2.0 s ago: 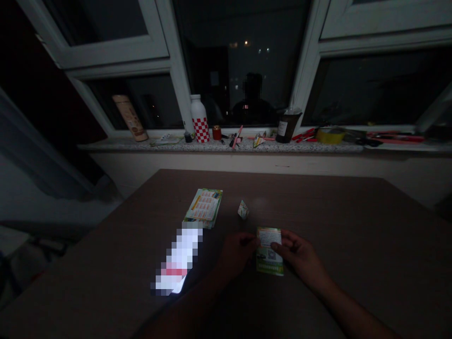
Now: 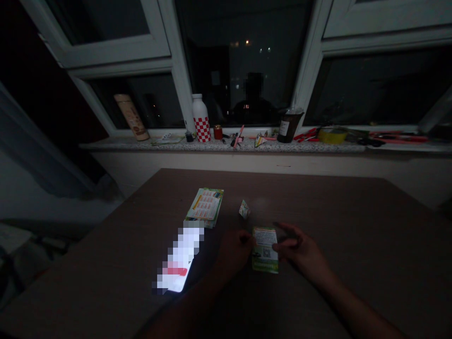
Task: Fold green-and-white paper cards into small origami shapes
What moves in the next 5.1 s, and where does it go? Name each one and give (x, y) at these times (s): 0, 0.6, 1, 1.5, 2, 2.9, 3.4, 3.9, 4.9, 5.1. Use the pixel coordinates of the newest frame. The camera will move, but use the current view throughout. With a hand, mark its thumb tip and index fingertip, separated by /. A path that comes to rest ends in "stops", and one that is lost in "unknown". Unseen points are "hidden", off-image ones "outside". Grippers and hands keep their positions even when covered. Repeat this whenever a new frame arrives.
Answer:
left hand: (254, 238)/(255, 242) (251, 240)/(250, 244) (251, 240)/(250, 244) (254, 244)/(255, 240) (265, 254)/(265, 258) (265, 254)/(265, 256) (265, 253)/(266, 256) (265, 254)/(265, 255) (262, 257)/(266, 235) (260, 255)/(263, 228)
right hand: (275, 244)/(278, 225) (272, 252)/(268, 230) (273, 251)/(268, 231) (273, 251)/(267, 235) (273, 247)/(267, 234) (274, 242)/(268, 232) (273, 244)/(271, 238) (274, 254)/(272, 238) (275, 271)/(267, 230) (274, 265)/(264, 234)

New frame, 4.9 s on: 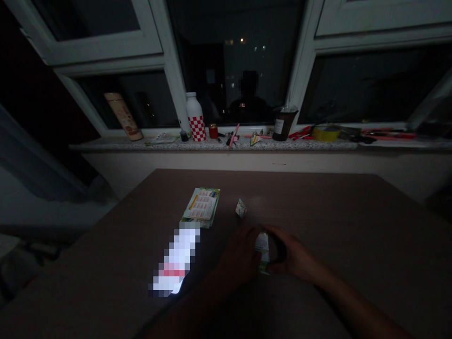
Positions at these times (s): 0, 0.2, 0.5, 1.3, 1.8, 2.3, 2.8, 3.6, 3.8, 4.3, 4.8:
green-and-white paper card: (263, 250) (263, 251) (265, 250) (264, 236) (264, 236) (262, 238) (265, 237) (270, 240) (272, 239) (268, 237) (269, 235)
left hand: (258, 255)/(262, 233) (257, 253)/(259, 227) (254, 239)/(254, 239) (261, 245)/(263, 243) (259, 241)/(260, 241) (241, 230)/(242, 231) (257, 241)/(257, 242) (261, 246)/(262, 247) (259, 245)/(261, 245) (251, 234)/(251, 237) (256, 239)/(250, 224)
right hand: (271, 269)/(263, 228) (271, 263)/(261, 233) (270, 246)/(265, 236) (270, 251)/(263, 245) (271, 251)/(264, 246) (280, 246)/(274, 243) (277, 246)/(272, 240) (286, 238)/(287, 241) (289, 235)/(291, 238) (291, 232)/(284, 231) (278, 238)/(277, 248)

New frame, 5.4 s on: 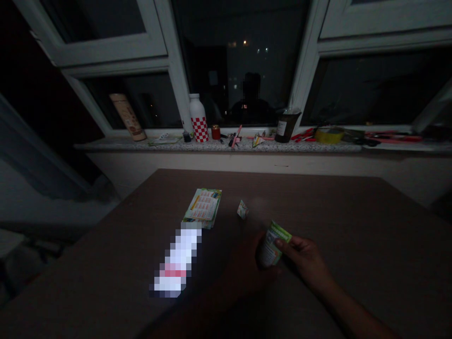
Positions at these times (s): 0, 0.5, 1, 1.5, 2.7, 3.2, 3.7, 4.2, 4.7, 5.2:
green-and-white paper card: (274, 244) (273, 243) (272, 241) (270, 240) (265, 235) (269, 246) (270, 253) (267, 256) stops
left hand: (278, 273)/(266, 232) (279, 265)/(278, 239) (276, 258)/(276, 240) (257, 239)/(268, 238) unknown
right hand: (275, 242)/(278, 251) (275, 251)/(272, 250) (276, 249)/(270, 245) (284, 240)/(278, 243) (277, 251)/(275, 246) (280, 249)/(281, 256) (278, 252)/(279, 253) (276, 255)/(273, 245) (275, 253)/(270, 249) (275, 252)/(270, 248)

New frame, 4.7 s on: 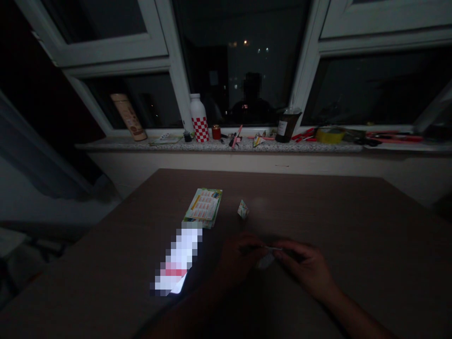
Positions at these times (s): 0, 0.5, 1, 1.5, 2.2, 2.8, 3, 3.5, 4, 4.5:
green-and-white paper card: (267, 255) (267, 254) (267, 254) (267, 255) (265, 251) (266, 249) (265, 249) (263, 249) (260, 247) (260, 247)
left hand: (266, 250)/(267, 251) (265, 250)/(267, 250) (264, 249)/(265, 248) (264, 247)/(266, 247) (261, 246)/(264, 247) (260, 246)/(264, 248) (259, 246)/(264, 247) (258, 240)/(262, 243) (255, 236)/(257, 239) (254, 233)/(255, 234)
right hand: (276, 253)/(271, 249) (276, 252)/(271, 248) (276, 252)/(271, 250) (276, 251)/(272, 250) (277, 253)/(273, 252) (279, 253)/(274, 252) (281, 253)/(276, 253) (277, 253)/(273, 252) (270, 249)/(267, 253) (268, 248)/(266, 253)

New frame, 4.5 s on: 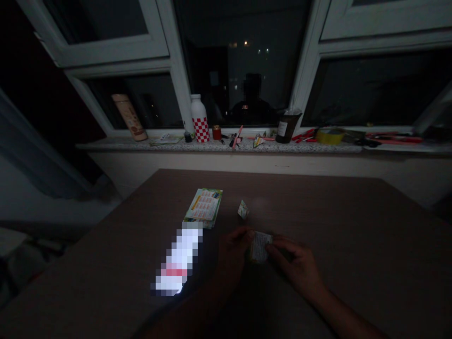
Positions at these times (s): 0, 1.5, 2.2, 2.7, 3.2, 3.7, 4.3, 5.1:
green-and-white paper card: (260, 247) (256, 240) (255, 237) (269, 237) (268, 244) (272, 249) (272, 248) (269, 242)
left hand: (255, 233)/(255, 235) (248, 227)/(248, 228) (246, 227)/(246, 227) (256, 238)/(255, 234) (253, 241)/(256, 239) (268, 260)/(271, 260) (261, 252)/(262, 254) (267, 261)/(261, 227)
right hand: (268, 248)/(266, 253) (266, 248)/(264, 254) (268, 247)/(267, 255) (285, 238)/(284, 245) (284, 251)/(282, 251) (276, 260)/(275, 261) (283, 256)/(285, 261) (281, 240)/(278, 248)

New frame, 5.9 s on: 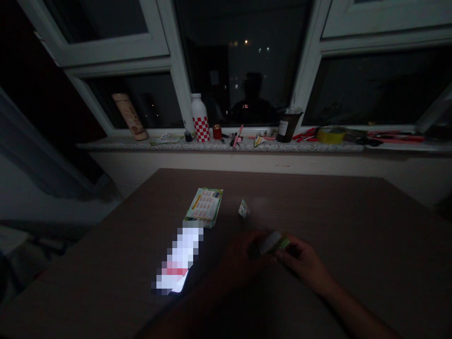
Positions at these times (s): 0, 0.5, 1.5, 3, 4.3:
green-and-white paper card: (274, 243) (272, 241) (268, 248) stops
left hand: (274, 261)/(268, 235) (264, 247)/(263, 227) (260, 272)/(268, 248) (261, 248)/(258, 248) (259, 245)/(254, 245)
right hand: (274, 251)/(270, 246) (281, 242)/(272, 241) (279, 251)/(272, 244) (275, 263)/(264, 248) (271, 259)/(264, 248)

